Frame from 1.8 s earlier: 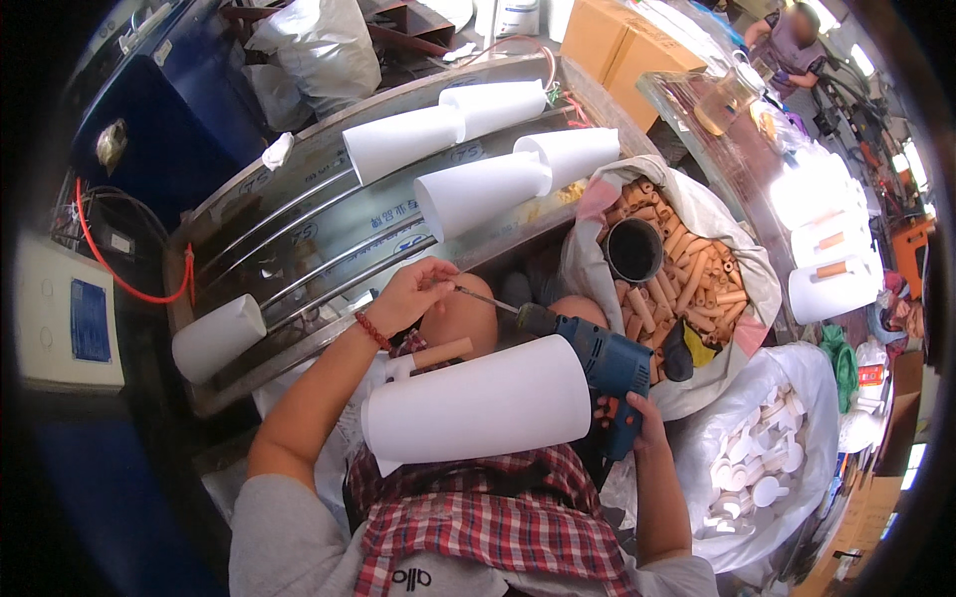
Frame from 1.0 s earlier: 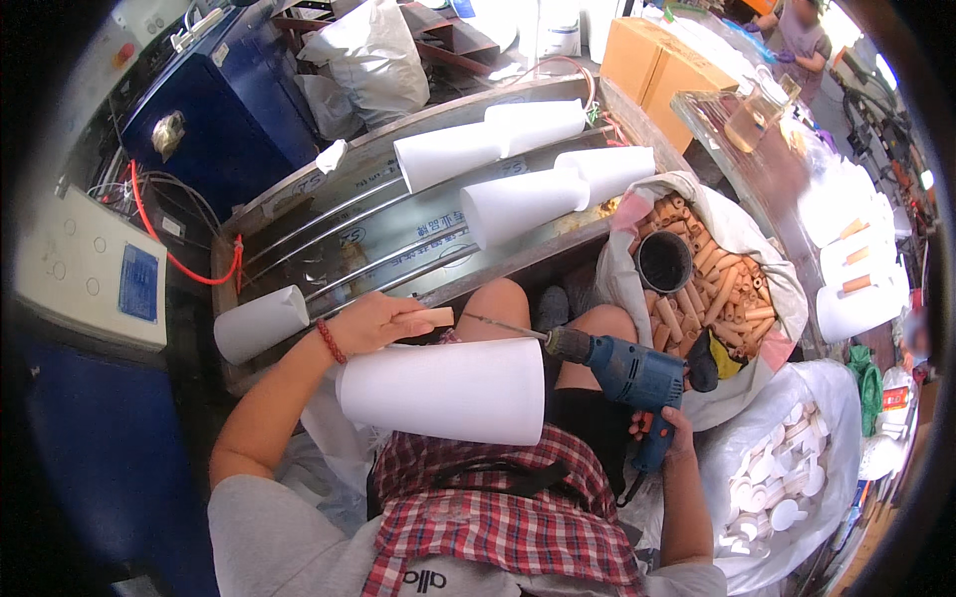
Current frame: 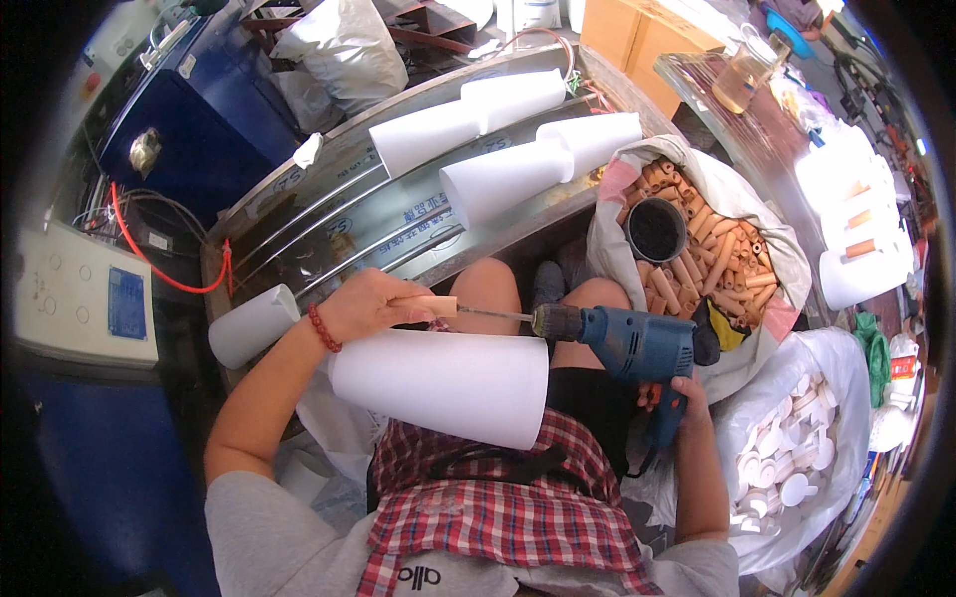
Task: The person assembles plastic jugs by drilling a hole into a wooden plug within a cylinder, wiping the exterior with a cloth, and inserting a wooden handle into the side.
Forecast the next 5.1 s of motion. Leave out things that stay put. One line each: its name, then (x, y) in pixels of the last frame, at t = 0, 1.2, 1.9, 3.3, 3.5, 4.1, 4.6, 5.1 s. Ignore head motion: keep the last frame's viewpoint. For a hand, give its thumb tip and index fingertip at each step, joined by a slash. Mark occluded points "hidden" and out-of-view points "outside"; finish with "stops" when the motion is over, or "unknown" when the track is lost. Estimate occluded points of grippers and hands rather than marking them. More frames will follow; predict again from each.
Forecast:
blue electric drill: (635, 343) (690, 333) (726, 224) stops
white plastic jug with wooden handle: (441, 387) (473, 411) (534, 364) (859, 285) (869, 270) stops
white plastic jug: hidden hidden hidden hidden hidden (303, 486) (311, 466) (297, 468)
left hand: (429, 319)/(431, 300) (438, 374)/(423, 347) (506, 417)/(488, 367) (289, 287)/(287, 289) (266, 338)/(252, 335) (348, 476)/(338, 460) (327, 479)/(313, 475) (314, 479)/(303, 484)
right hand: (675, 382)/(654, 362) (727, 375)/(711, 342) (726, 258)/(714, 266) (875, 281)/(864, 287) (869, 280)/(868, 283) (850, 276)/(851, 272) (689, 265)/(681, 238) (666, 298)/(661, 286)

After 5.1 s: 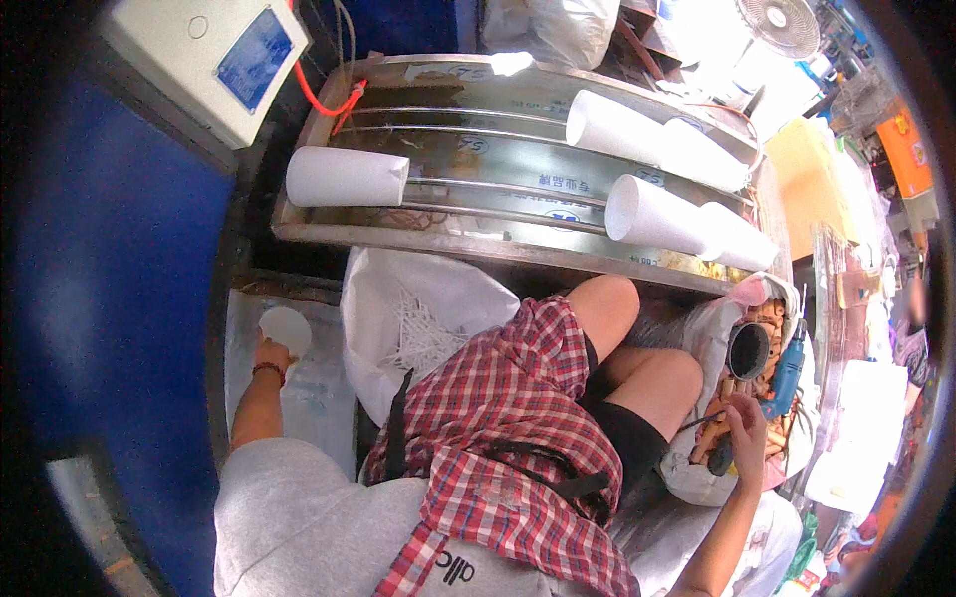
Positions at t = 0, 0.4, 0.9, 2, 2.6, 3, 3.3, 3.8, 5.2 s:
white plastic jug: (284, 333) (290, 308) (423, 333) (490, 363) (592, 411) (652, 457) (644, 449) (640, 435) (570, 199)
yellow and black cloth: (723, 455) (723, 455) (723, 455) (723, 455) (749, 453) (679, 351) (699, 383) (683, 351) (749, 471)
left hand: (295, 354)/(280, 352) (237, 347)/(253, 353) (322, 260)/(352, 274) (350, 269)/(418, 279) (455, 221)/(560, 288) (704, 269)/(709, 322) (716, 304)/(704, 342) (701, 297)/(684, 333) (485, 156)/(498, 178)
right hand: (732, 409)/(732, 397) (664, 380)/(662, 368) (448, 397)/(444, 352) (662, 426)/(681, 403) (759, 450)/(765, 444) (662, 368)/(695, 319) (686, 386)/(693, 329) (678, 348)/(687, 308) (776, 476)/(782, 464)

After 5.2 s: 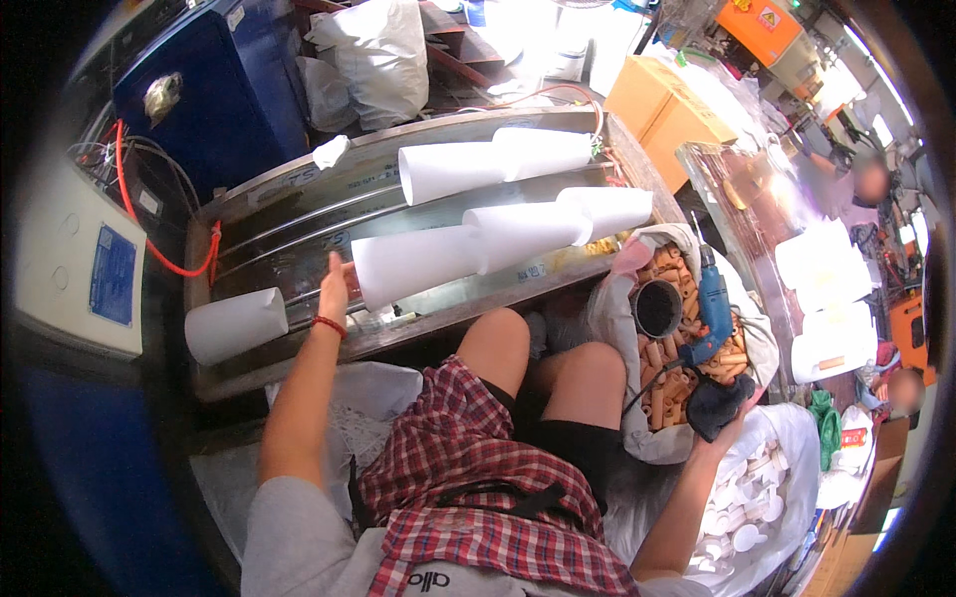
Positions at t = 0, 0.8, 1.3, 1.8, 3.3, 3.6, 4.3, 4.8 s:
white plastic jug: (236, 325) (245, 272) (363, 209) (381, 259) (416, 257) (474, 265) (481, 417) (493, 412)
yellow and black cloth: (719, 404) (683, 394) (374, 181) (370, 215) (520, 319) (508, 281) (693, 402) (695, 402)
left hand: (334, 255)/(356, 268) (269, 244)/(237, 226) (301, 224)/(299, 223) (366, 298)/(323, 283) (317, 298)/(354, 274) (365, 301)/(397, 273) (401, 389)/(405, 372) (435, 404)/(402, 347)
right hand: (748, 395)/(750, 379) (709, 372)/(702, 347) (388, 174)/(380, 162) (340, 203)/(343, 204) (537, 317)/(525, 312) (521, 313)/(523, 274) (703, 392)/(706, 383) (714, 355)/(719, 353)

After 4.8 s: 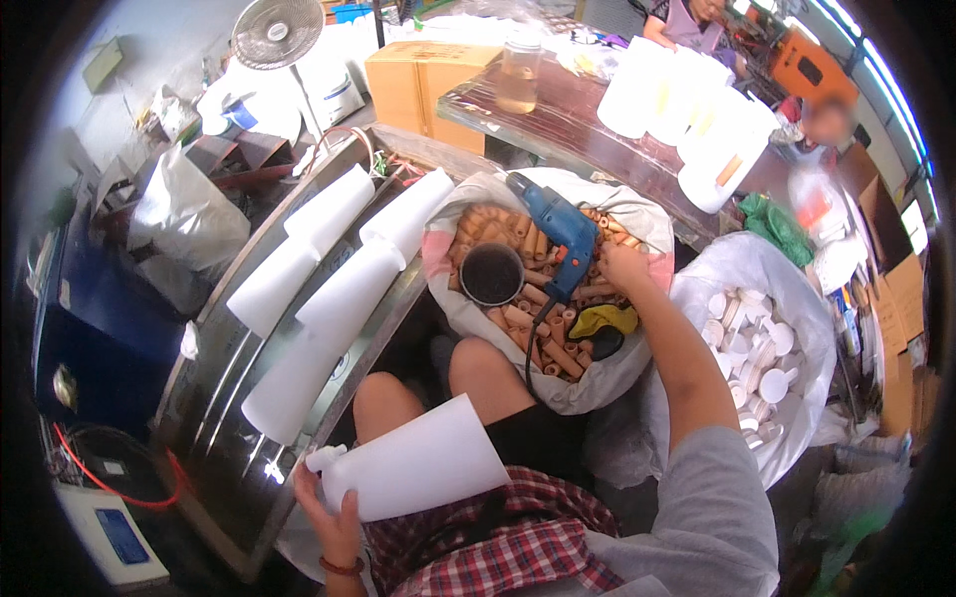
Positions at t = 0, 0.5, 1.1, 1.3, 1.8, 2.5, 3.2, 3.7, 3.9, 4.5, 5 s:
white plastic jug: (415, 463) (422, 477) (418, 488) (416, 492) (405, 501) (420, 494) (424, 491) (447, 481) (417, 481) (400, 444) (288, 339)
wooden handle: hidden (557, 246) (379, 456) (371, 460) (375, 460) (381, 466) (375, 472) (388, 487) (354, 481) (318, 437) (297, 408)
left hand: (352, 490)/(302, 461) (373, 474)/(330, 446) (384, 484)/(327, 446) (384, 488)/(330, 444) (349, 505)/(334, 452) (411, 509)/(349, 461) (415, 511)/(355, 467) (407, 506)/(360, 474) (368, 493)/(342, 469) (342, 426)/(323, 422) (295, 390)/(301, 385)
right hand: (609, 261)/(615, 254) (577, 210)/(556, 223) (383, 471)/(374, 447) (379, 470)/(367, 454) (386, 473)/(361, 452) (381, 486)/(382, 462) (376, 487)/(375, 469) (385, 504)/(390, 477) (385, 495)/(377, 464) (771, 402)/(778, 388) (769, 376)/(783, 339)

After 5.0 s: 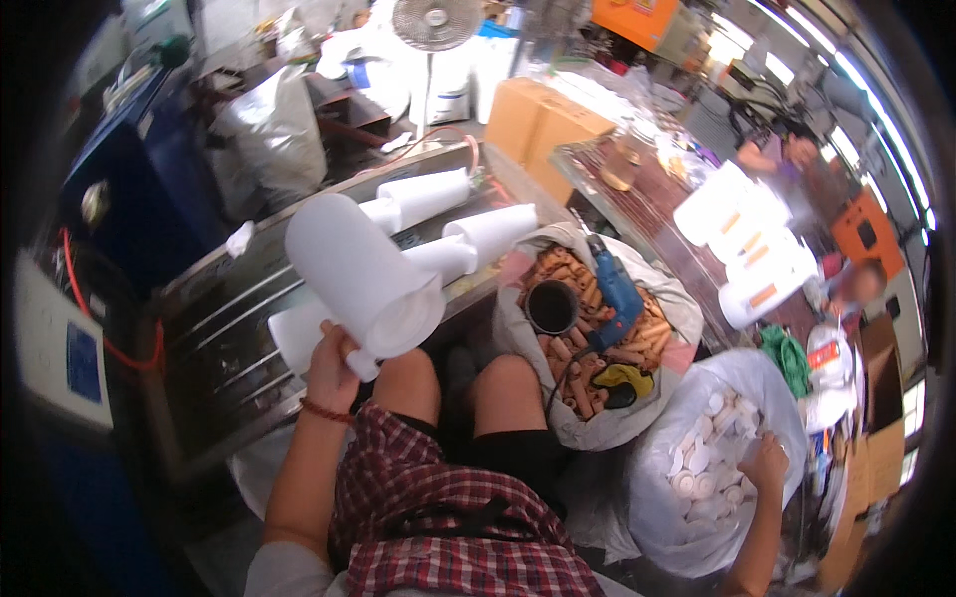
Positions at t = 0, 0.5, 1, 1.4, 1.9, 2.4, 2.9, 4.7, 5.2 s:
blue electric drill: (615, 288) (615, 288) (615, 288) (615, 288) (615, 288) (615, 288) (615, 288) (539, 389) (539, 391)
white plastic jug: (361, 276) (368, 293) (363, 303) (355, 301) (352, 298) (351, 293) (446, 467) (457, 445) (457, 445)
wooden handle: (338, 340) (363, 364) (357, 370) (350, 369) (347, 368) (329, 373) (405, 421) (427, 398) (427, 398)
round white jug lid: hidden (428, 314) (427, 323) (425, 315) (416, 318) (441, 350) hidden hidden hidden
left hand: (345, 323)/(351, 322) (363, 347)/(373, 349) (359, 352)/(367, 356) (354, 350)/(362, 346) (348, 352)/(356, 343) (347, 358)/(333, 353) (422, 419)/(410, 423) (378, 331)/(379, 327) (388, 341)/(390, 338)
right hand: (738, 470)/(758, 442) (443, 359)/(443, 285) (447, 355)/(417, 306) (438, 359)/(444, 278) (444, 339)/(426, 281) (444, 362)/(453, 335) (639, 328)/(634, 327) (556, 409)/(537, 416) (558, 409)/(536, 415)

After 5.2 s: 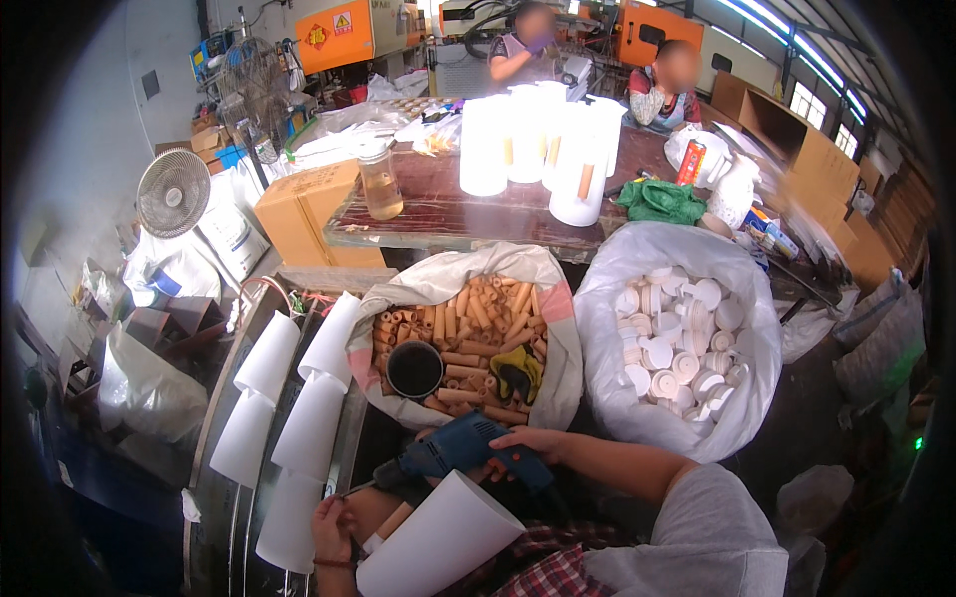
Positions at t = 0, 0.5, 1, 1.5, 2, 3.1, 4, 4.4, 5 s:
blue electric drill: (463, 445) (462, 444) (462, 444) (470, 440) (472, 439) (478, 448) (464, 459) (472, 451) (460, 293)
white plastic jug: (441, 540) (441, 540) (441, 540) (440, 544) (398, 572) (389, 581) outside (431, 589) (438, 565)
wooden handle: (393, 522) (393, 522) (393, 522) (398, 521) (352, 558) (342, 547) (352, 563) (373, 569) (387, 565)
left hand: (336, 502)/(336, 497) (329, 503)/(325, 495) (333, 503)/(329, 496) (385, 539)/(368, 534) (367, 574)/(359, 557) (344, 548)/(346, 545) (369, 572)/(351, 559) (393, 577)/(371, 558) (428, 567)/(390, 572)
right hand: (491, 445)/(485, 459) (490, 443)/(485, 458) (493, 443)/(488, 459) (506, 435)/(498, 450) (515, 426)/(509, 442) (518, 433)/(506, 441) (512, 452)/(495, 449) (529, 438)/(505, 435) (475, 296)/(464, 311)

